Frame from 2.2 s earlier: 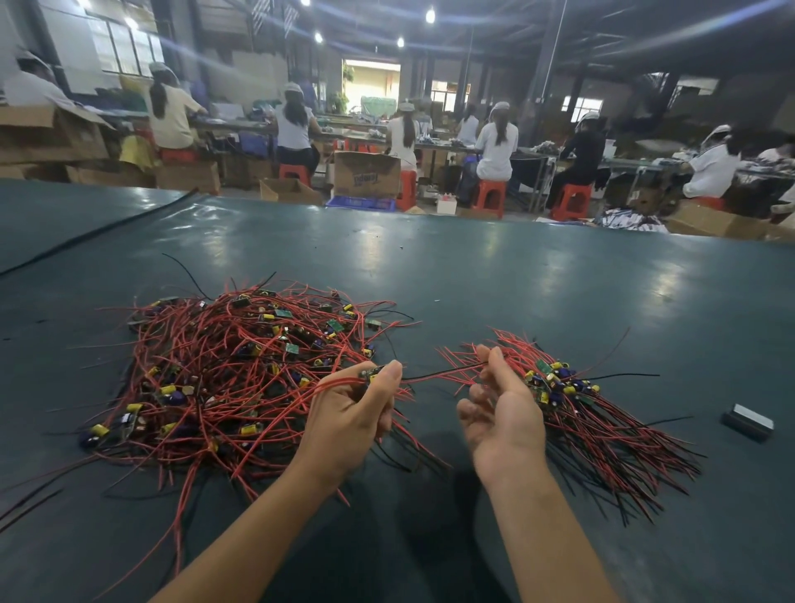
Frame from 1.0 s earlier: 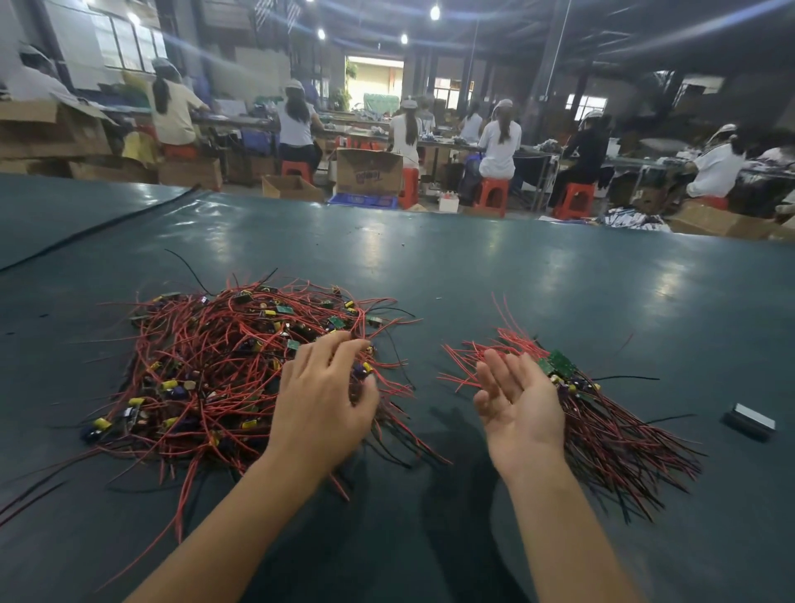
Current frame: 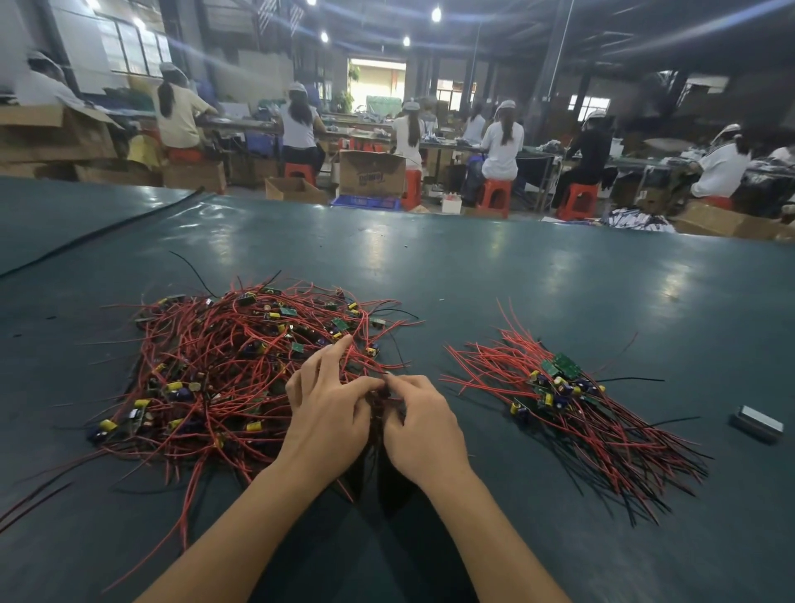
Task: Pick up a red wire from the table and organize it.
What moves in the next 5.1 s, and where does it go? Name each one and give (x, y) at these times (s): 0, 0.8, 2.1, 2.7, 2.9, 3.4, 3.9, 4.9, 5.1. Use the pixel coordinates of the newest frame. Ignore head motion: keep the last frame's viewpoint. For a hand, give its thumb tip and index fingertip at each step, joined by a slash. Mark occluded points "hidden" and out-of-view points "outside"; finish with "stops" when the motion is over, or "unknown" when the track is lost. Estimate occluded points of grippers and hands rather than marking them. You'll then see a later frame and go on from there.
small circuit board with red and black wires: (380, 393) (382, 392) (394, 365) (395, 365) (394, 372) (386, 376) (376, 379) (377, 388) (378, 388)
left hand: (356, 398)/(382, 386) (350, 378)/(367, 375) (377, 353)/(395, 357) (379, 356)/(391, 344) (389, 355)/(393, 353) (392, 356)/(407, 380) (392, 363)/(396, 396) (403, 371)/(412, 396) (405, 375)/(407, 403)
right hand: (388, 401)/(379, 364) (398, 405)/(395, 382) (436, 351)/(412, 366) (403, 362)/(388, 370) (401, 366)/(388, 376) (397, 372)/(379, 373) (393, 372)/(387, 384) (395, 371)/(383, 377) (403, 368)/(391, 377)

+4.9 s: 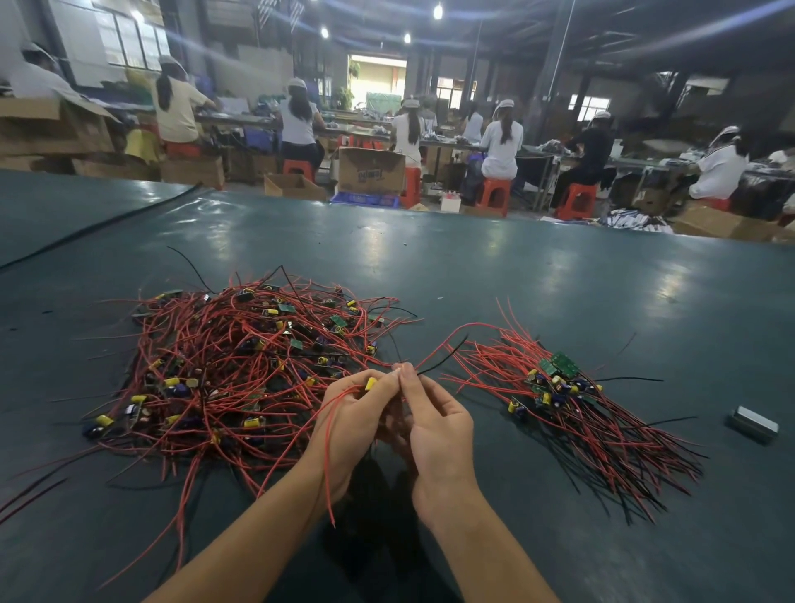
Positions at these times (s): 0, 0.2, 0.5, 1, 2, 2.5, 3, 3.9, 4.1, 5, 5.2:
small circuit board with red and black wires: (375, 384) (376, 384) (373, 381) (365, 378) (388, 380) (393, 387) (385, 377) (338, 334) (369, 369) (379, 371) (375, 366)
left hand: (401, 368)/(410, 393) (403, 372)/(405, 400) (399, 374)/(397, 402) (392, 370)/(388, 397) (398, 355)/(419, 372) (404, 357)/(423, 395) (392, 345)/(412, 381) (355, 327)/(364, 339) (394, 345)/(380, 387) (402, 362)/(413, 396) (389, 357)/(397, 393)
right hand: (393, 368)/(381, 374) (401, 365)/(389, 374) (455, 355)/(450, 362) (467, 354)/(462, 348) (389, 374)/(384, 367) (468, 354)/(458, 355) (495, 359)/(475, 358) (514, 334)/(478, 345) (449, 347)/(413, 376) (395, 365)/(380, 367) (388, 368)/(377, 366)

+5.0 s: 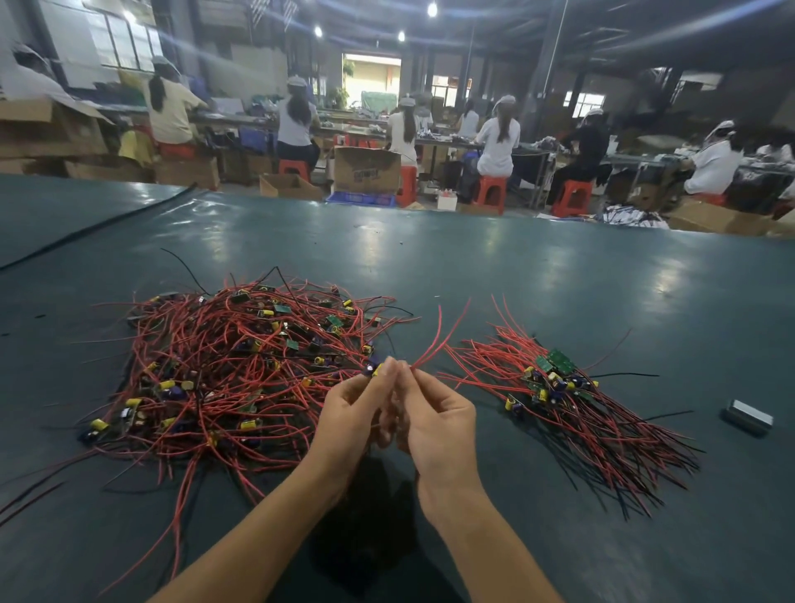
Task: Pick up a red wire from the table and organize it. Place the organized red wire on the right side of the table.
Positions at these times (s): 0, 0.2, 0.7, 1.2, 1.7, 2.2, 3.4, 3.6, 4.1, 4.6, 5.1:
small circuit board with red and black wires: (375, 370) (371, 366) (372, 366) (371, 363) (368, 360) (368, 363) (387, 373) (374, 370) (380, 373) (507, 337) (555, 360)
left hand: (398, 362)/(410, 396) (385, 357)/(393, 392) (388, 358)/(387, 413) (389, 358)/(388, 415) (384, 356)/(383, 406) (384, 356)/(388, 406) (404, 365)/(400, 421) (400, 353)/(392, 413) (390, 377)/(390, 351) (394, 400)/(387, 371) (374, 393)/(371, 376)
right hand: (391, 364)/(376, 367) (384, 368)/(373, 366) (407, 361)/(403, 367) (452, 352)/(439, 354) (462, 356)/(451, 351) (475, 358)/(461, 349) (480, 354)/(481, 360) (501, 357)/(507, 357) (388, 357)/(373, 391) (502, 324)/(485, 328) (540, 353)/(547, 360)

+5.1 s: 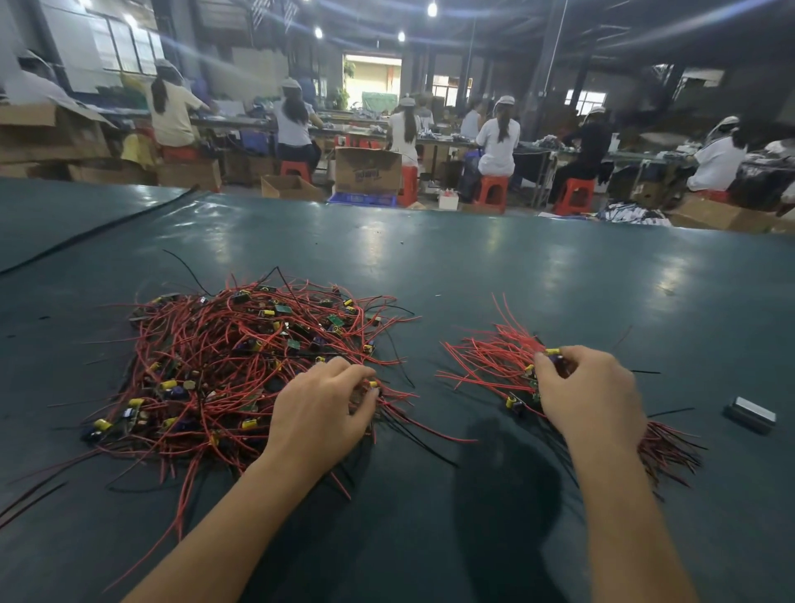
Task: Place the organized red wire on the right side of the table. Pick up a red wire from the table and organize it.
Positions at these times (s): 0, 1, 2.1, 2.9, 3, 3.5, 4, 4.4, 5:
small circuit board with red and black wires: (555, 358) (528, 409) stops
small circuit board with red and black wires: hidden (374, 393) (369, 410) (379, 403) (383, 397) (438, 372) (488, 341) (452, 343) (399, 368)
left hand: (375, 392)/(372, 376) (349, 388)/(340, 377) (338, 382)/(361, 362) (367, 408)/(388, 390) (373, 408)/(394, 388) (355, 399)/(359, 395) (413, 421)/(404, 402) (421, 386)/(424, 373) (393, 359)/(399, 380)
right hand: (541, 351)/(548, 358) (376, 403)/(377, 382) (368, 417)/(354, 406) (390, 396)/(383, 386) (380, 401)/(378, 385) (444, 366)/(436, 361) (488, 341)/(480, 321) (445, 355)/(446, 327) (385, 384)/(391, 359)

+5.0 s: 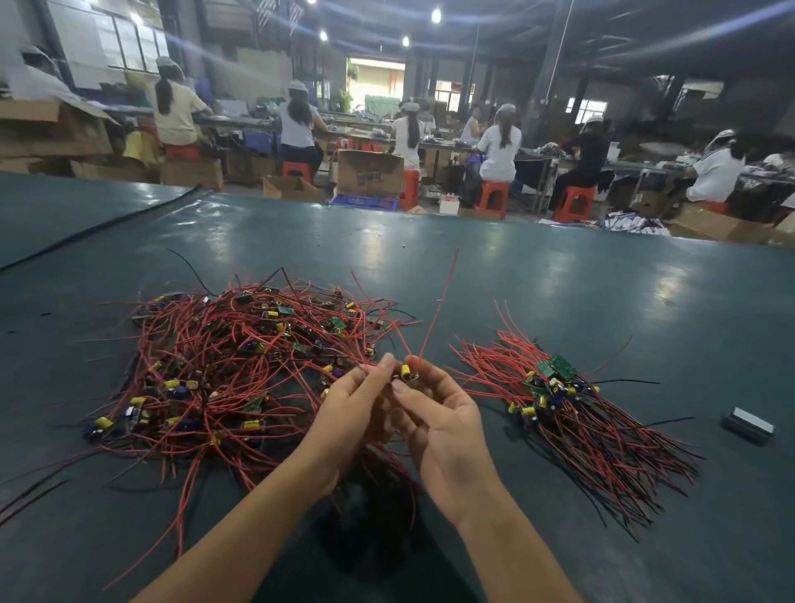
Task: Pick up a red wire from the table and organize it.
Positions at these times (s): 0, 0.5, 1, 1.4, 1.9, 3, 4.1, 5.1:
small circuit board with red and black wires: (402, 372) (398, 386) (398, 388) (394, 392) (385, 392) (349, 371) (396, 387) (386, 375)
left hand: (397, 363)/(402, 384) (403, 361)/(401, 396) (398, 367)/(404, 407) (396, 371)/(389, 418) (393, 371)/(388, 413) (350, 356)/(356, 379) (405, 367)/(405, 418) (391, 357)/(394, 389)
right hand: (388, 388)/(395, 363) (398, 376)/(401, 380) (400, 373)/(398, 386) (407, 371)/(407, 383) (448, 359)/(447, 365) (463, 349)/(453, 358) (396, 369)/(383, 379) (490, 363)/(474, 376)

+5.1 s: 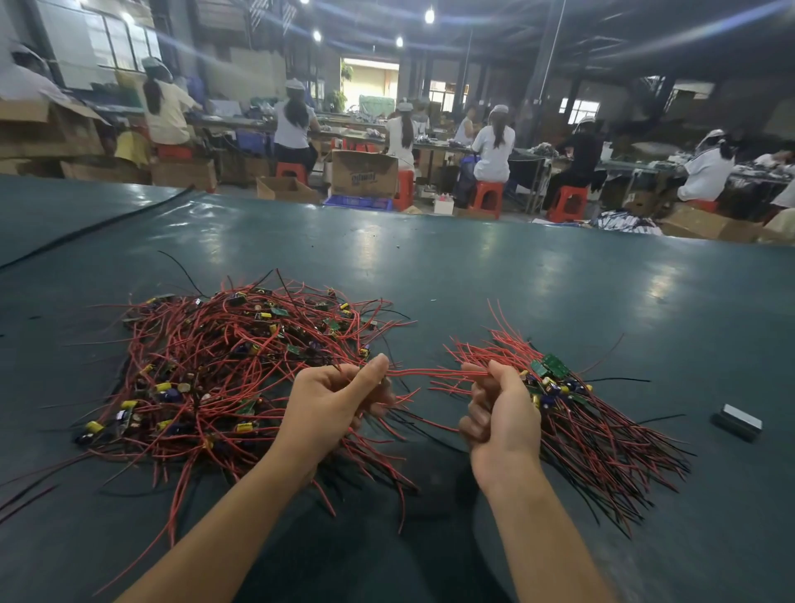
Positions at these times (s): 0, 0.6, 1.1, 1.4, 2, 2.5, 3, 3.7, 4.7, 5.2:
small circuit board with red and black wires: (379, 375) (348, 360) (383, 390) (402, 370) (380, 384) (371, 382) (372, 382) (368, 372) stops
left hand: (384, 357)/(387, 390) (359, 343)/(361, 344) (391, 364)/(393, 351) (413, 404)/(408, 409) (390, 363)/(372, 410) (380, 366)/(358, 407) (384, 370)/(357, 410) (379, 354)/(356, 406) stops
right hand: (483, 362)/(467, 375) (434, 350)/(404, 379) (386, 374)/(375, 388) (413, 365)/(397, 385) (414, 362)/(400, 378) (449, 354)/(431, 361) (455, 363)/(451, 370) (474, 346)/(456, 349) (445, 354)/(439, 360) (451, 341)/(436, 354)

